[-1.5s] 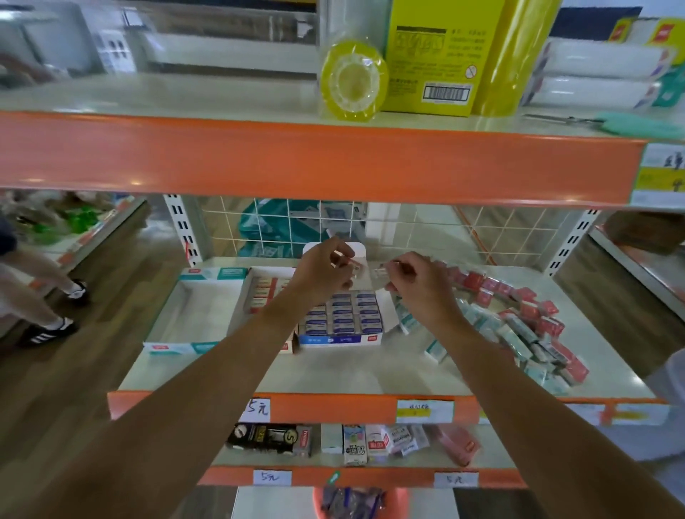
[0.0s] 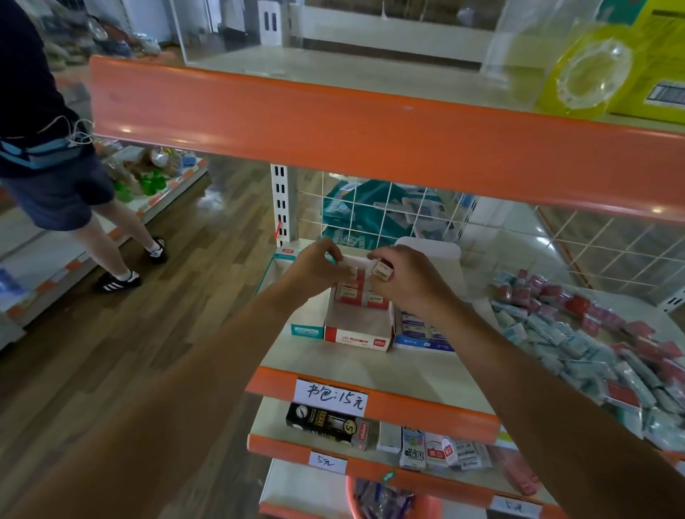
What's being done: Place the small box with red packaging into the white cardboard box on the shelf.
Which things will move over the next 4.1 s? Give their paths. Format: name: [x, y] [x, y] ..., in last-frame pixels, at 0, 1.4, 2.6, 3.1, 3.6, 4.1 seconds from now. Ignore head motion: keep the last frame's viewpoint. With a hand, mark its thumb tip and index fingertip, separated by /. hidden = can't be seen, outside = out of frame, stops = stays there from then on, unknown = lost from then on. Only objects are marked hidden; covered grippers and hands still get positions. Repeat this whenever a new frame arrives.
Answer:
small red and white eraser box: [342, 268] hidden hidden [351, 307] stops
small red and white eraser box: [382, 271] hidden hidden [379, 312] stops
small red and white eraser box: hidden hidden hidden hidden [602, 421] [601, 403]
left hand: [352, 268]/[342, 261] [353, 299]/[355, 281] [423, 273]/[416, 248] [564, 348]/[563, 311] [566, 431]/[576, 404] [590, 400]/[583, 385]
right hand: [367, 278]/[367, 255] [370, 310]/[370, 295] [437, 286]/[446, 258] [580, 356]/[592, 329] [626, 392]/[630, 375] [608, 400]/[622, 387]

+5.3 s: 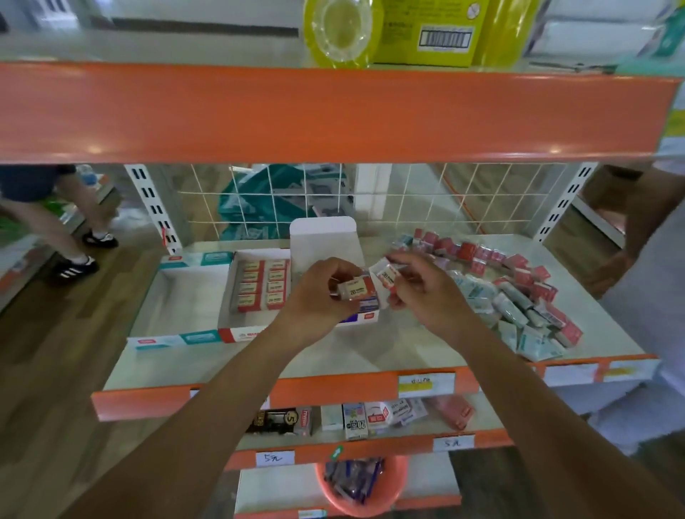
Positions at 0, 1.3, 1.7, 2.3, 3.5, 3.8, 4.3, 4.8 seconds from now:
small red and white eraser box: [356, 288] [243, 309] [248, 315] hidden hidden hidden [243, 314] [243, 314]
small red and white eraser box: [386, 273] [268, 289] [273, 299] [271, 306] hidden hidden [273, 312] [273, 312]
left hand: [361, 303]/[361, 276] [243, 302]/[253, 287] [244, 303]/[249, 290] [246, 303]/[253, 284] [265, 279]/[266, 266] [337, 262]/[334, 239] [433, 259]/[438, 237] [433, 245]/[415, 248]
right hand: [396, 277]/[383, 259] [258, 299]/[260, 279] [258, 315]/[269, 290] [264, 312]/[263, 295] [274, 288]/[280, 268] [353, 272]/[357, 246] [479, 273]/[480, 249] [466, 267]/[461, 249]

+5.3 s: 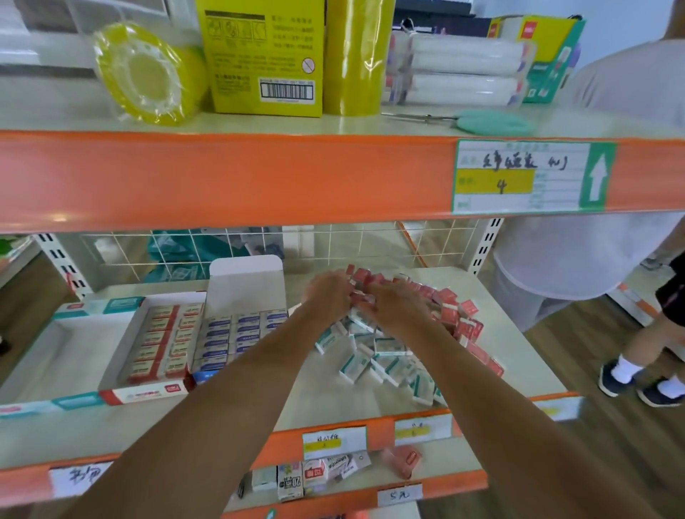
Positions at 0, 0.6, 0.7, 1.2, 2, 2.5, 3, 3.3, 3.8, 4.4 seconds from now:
small red and white eraser box: hidden [331, 279] [330, 281] [296, 290] [142, 343] [132, 365] [135, 369] hidden hidden hidden
small red and white eraser box: hidden [355, 301] [354, 299] [323, 296] [183, 331] [145, 361] [160, 370] [164, 370] hidden hidden
left hand: [350, 291]/[343, 288] [327, 280]/[330, 291] [325, 280]/[328, 289] [290, 287]/[291, 285] [148, 339]/[159, 329] [139, 374]/[146, 365] [135, 367]/[145, 361] [145, 365]/[154, 355] [143, 368]/[159, 357] [140, 359]/[154, 335]
right hand: [357, 298]/[366, 300] [361, 298]/[357, 289] [370, 297]/[364, 287] [332, 284]/[323, 279] [189, 326]/[188, 319] [156, 347]/[153, 345] [160, 359]/[168, 349] [167, 362]/[177, 355] [164, 362]/[163, 364] [167, 356]/[163, 334]

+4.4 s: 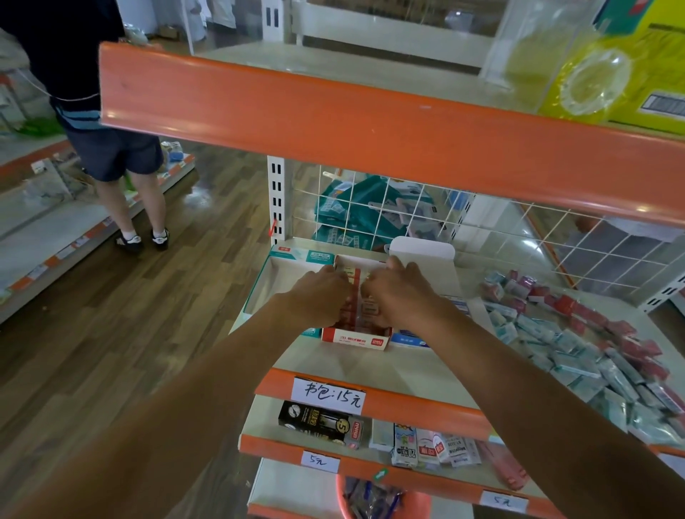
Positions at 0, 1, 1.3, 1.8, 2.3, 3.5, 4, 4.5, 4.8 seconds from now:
small red and white eraser box: hidden hidden hidden hidden hidden [395, 266] [357, 267] stops
small red and white eraser box: hidden hidden hidden hidden [527, 298] [432, 278] [390, 267] [374, 274] [371, 272]
left hand: [345, 308]/[353, 291] [444, 283]/[440, 256] [492, 292]/[489, 271] [503, 289]/[495, 276] [507, 284]/[500, 281] [396, 286]/[406, 258] [355, 264]/[360, 253] [354, 268]/[351, 258] [355, 266]/[354, 255]
right hand: [372, 313]/[365, 292] [468, 302]/[475, 277] [522, 317]/[528, 290] [529, 307]/[512, 290] [524, 301]/[518, 293] [425, 285]/[426, 264] [380, 274]/[382, 255] [366, 273]/[376, 268] [370, 271]/[376, 266]

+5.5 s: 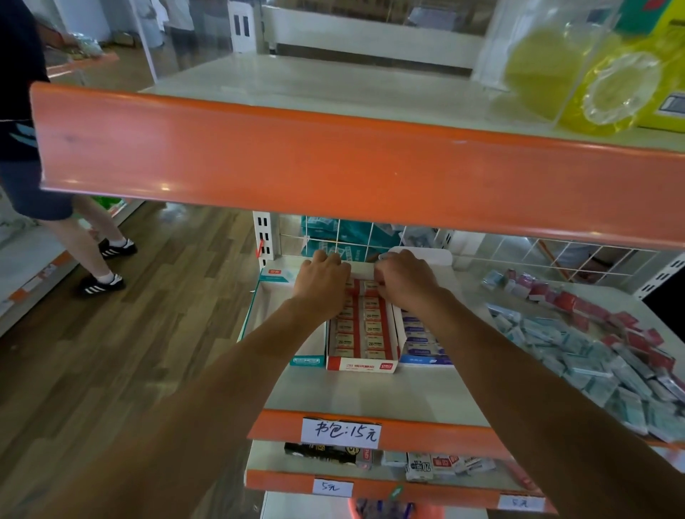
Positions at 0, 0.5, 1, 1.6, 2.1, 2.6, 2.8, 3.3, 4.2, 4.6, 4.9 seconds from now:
small red and white eraser box: hidden hidden hidden hidden outside outside outside [631, 340] [528, 315] [483, 314] [437, 294]
small red and white eraser box: hidden hidden hidden hidden outside outside outside [655, 359] [572, 327] [521, 307] [477, 298]
left hand: [351, 284]/[347, 269] [368, 278]/[361, 257] [496, 288]/[492, 264] [635, 356]/[639, 325] outside outside outside/[678, 336] [614, 340]/[600, 334] [520, 330]/[520, 301] [484, 289]/[475, 281] [436, 302]/[432, 279]
right hand: [378, 281]/[377, 274] [381, 279]/[385, 265] [507, 311]/[513, 287] [674, 376]/[672, 352] outside outside outside [669, 351]/[649, 360] [568, 331]/[571, 316] [516, 307]/[515, 295] [470, 305]/[466, 285]

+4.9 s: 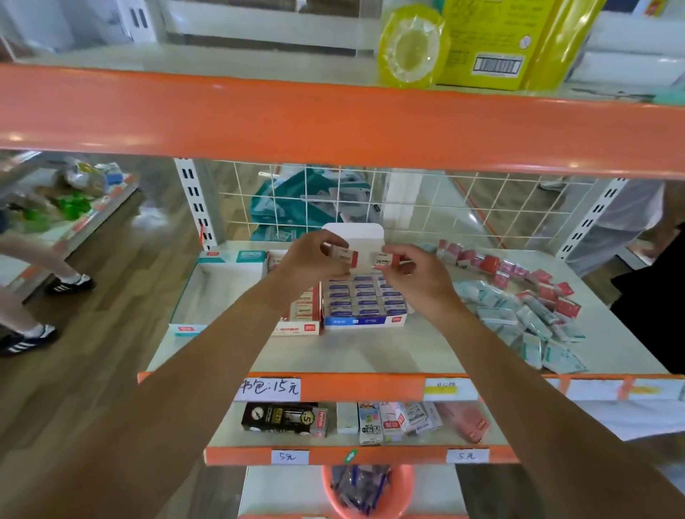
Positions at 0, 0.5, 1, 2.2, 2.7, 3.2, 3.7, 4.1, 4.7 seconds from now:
small red and white eraser box: [342, 256] [293, 261] [276, 270] stops
small red and white eraser box: [384, 259] [326, 268] [304, 268] [301, 273] [304, 272] stops
small red and white eraser box: hidden hidden hidden hidden hidden hidden hidden [555, 295] [575, 307]
left hand: [351, 266]/[347, 246] [300, 268]/[289, 260] [280, 272]/[280, 256] [286, 271]/[284, 253] [286, 273]/[288, 255] [341, 242]/[336, 216] [446, 264]/[450, 238] [507, 283]/[510, 262] [558, 294]/[553, 277]
right hand: [383, 267]/[380, 249] [321, 270]/[330, 263] [302, 270]/[307, 262] [300, 268]/[304, 265] [300, 264]/[304, 257] [365, 261]/[373, 232] [483, 282]/[494, 260] [556, 302]/[558, 289] [562, 307]/[569, 305]

